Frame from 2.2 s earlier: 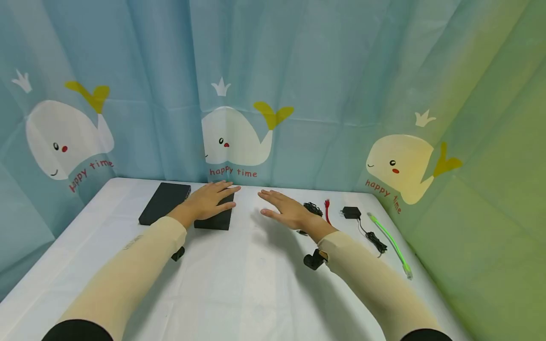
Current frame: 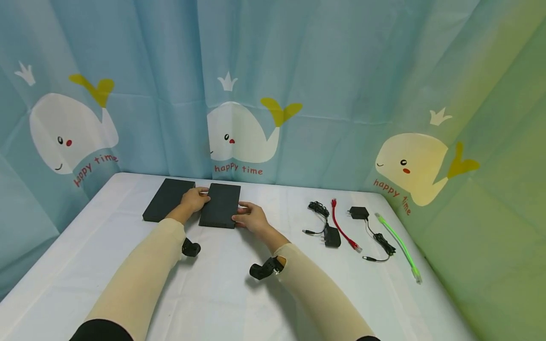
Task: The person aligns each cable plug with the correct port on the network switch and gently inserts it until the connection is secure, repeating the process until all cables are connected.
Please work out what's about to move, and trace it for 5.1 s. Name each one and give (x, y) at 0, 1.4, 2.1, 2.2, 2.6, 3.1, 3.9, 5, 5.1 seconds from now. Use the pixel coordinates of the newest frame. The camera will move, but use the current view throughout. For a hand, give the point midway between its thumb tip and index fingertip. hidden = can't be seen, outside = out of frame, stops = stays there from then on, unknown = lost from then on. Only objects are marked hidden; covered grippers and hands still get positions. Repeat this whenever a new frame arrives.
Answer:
black network switch: (220, 206) (243, 215) (249, 220) (250, 220) (251, 224) (251, 224) (252, 223) (253, 219) (253, 219)
left hand: (218, 193) (241, 202) (246, 207) (247, 208) (249, 210) (250, 206) (251, 201) (242, 204) (241, 204)
right hand: (245, 210) (270, 221) (277, 227) (277, 228) (279, 231) (279, 231) (277, 234) (285, 219) (286, 220)

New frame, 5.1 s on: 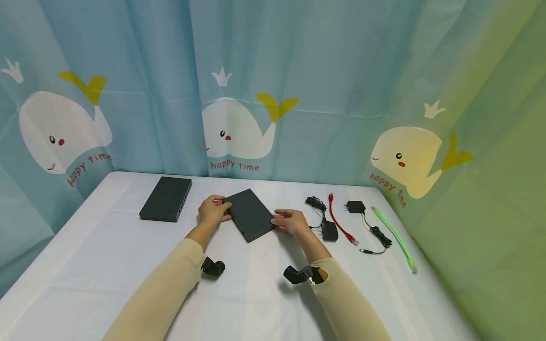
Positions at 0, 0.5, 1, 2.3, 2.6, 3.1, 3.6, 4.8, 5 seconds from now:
black network switch: (250, 215) (250, 215) (250, 215) (247, 213) (248, 212) (249, 214) (249, 212) (259, 205) (260, 205)
right hand: (283, 216) (281, 223) (280, 224) (283, 216) (284, 212) (284, 213) (284, 215) (293, 206) (294, 205)

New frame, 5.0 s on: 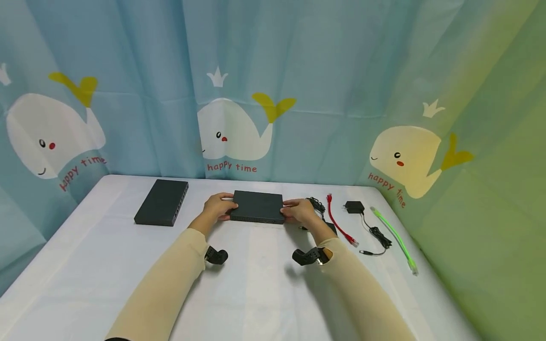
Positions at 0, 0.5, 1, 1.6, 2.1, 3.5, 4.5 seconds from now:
black power adapter with cord: (323, 217) (323, 217) (323, 217) (325, 229) (327, 230) (297, 214) (295, 214)
right hand: (292, 207) (309, 218) (316, 229) (316, 229) (312, 228) (295, 232) (290, 230)

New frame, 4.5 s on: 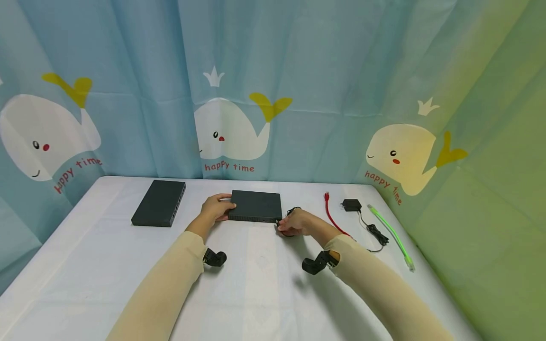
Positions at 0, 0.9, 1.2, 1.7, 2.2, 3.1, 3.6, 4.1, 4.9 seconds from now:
black power adapter with cord: (293, 212) (304, 219) (307, 222) (308, 222) (308, 222) (309, 221) (307, 221) (308, 221) (288, 228)
right hand: (288, 229) (286, 231) (285, 230) (284, 229) (284, 228) (284, 226) (282, 225) (282, 224) (288, 215)

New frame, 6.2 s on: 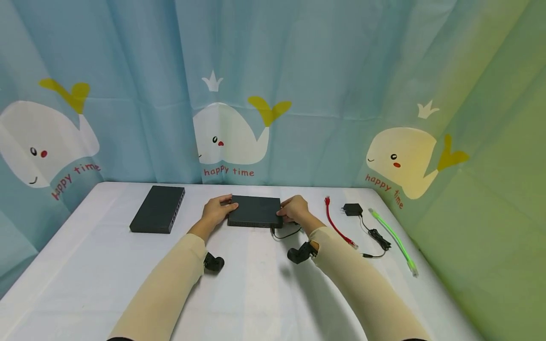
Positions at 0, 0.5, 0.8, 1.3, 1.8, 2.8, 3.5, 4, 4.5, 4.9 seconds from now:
black network switch: (255, 211) (255, 211) (253, 214) (248, 217) (249, 217) (244, 218) (246, 225) stops
left hand: (245, 199) (244, 201) (240, 206) (236, 215) (235, 215) (241, 212) (243, 223) (243, 223) (249, 198) (256, 202)
right hand: (289, 210) (289, 211) (286, 209) (283, 207) (287, 216) (280, 211) (279, 203) (270, 230) stops

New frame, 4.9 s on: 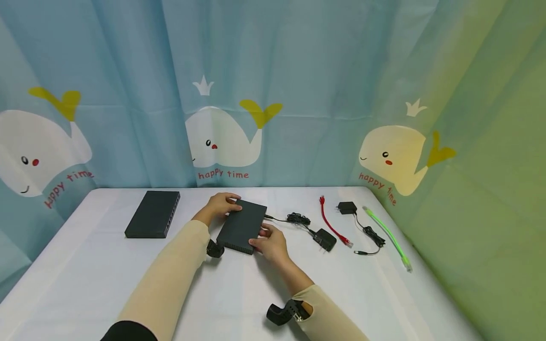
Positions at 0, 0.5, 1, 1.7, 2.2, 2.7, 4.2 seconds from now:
left hand: (251, 203) (245, 205) (238, 208) (234, 214) (234, 215) (234, 207) (233, 216)
right hand: (265, 233) (265, 231) (266, 229) (270, 223) (277, 237) (273, 236) (278, 226)

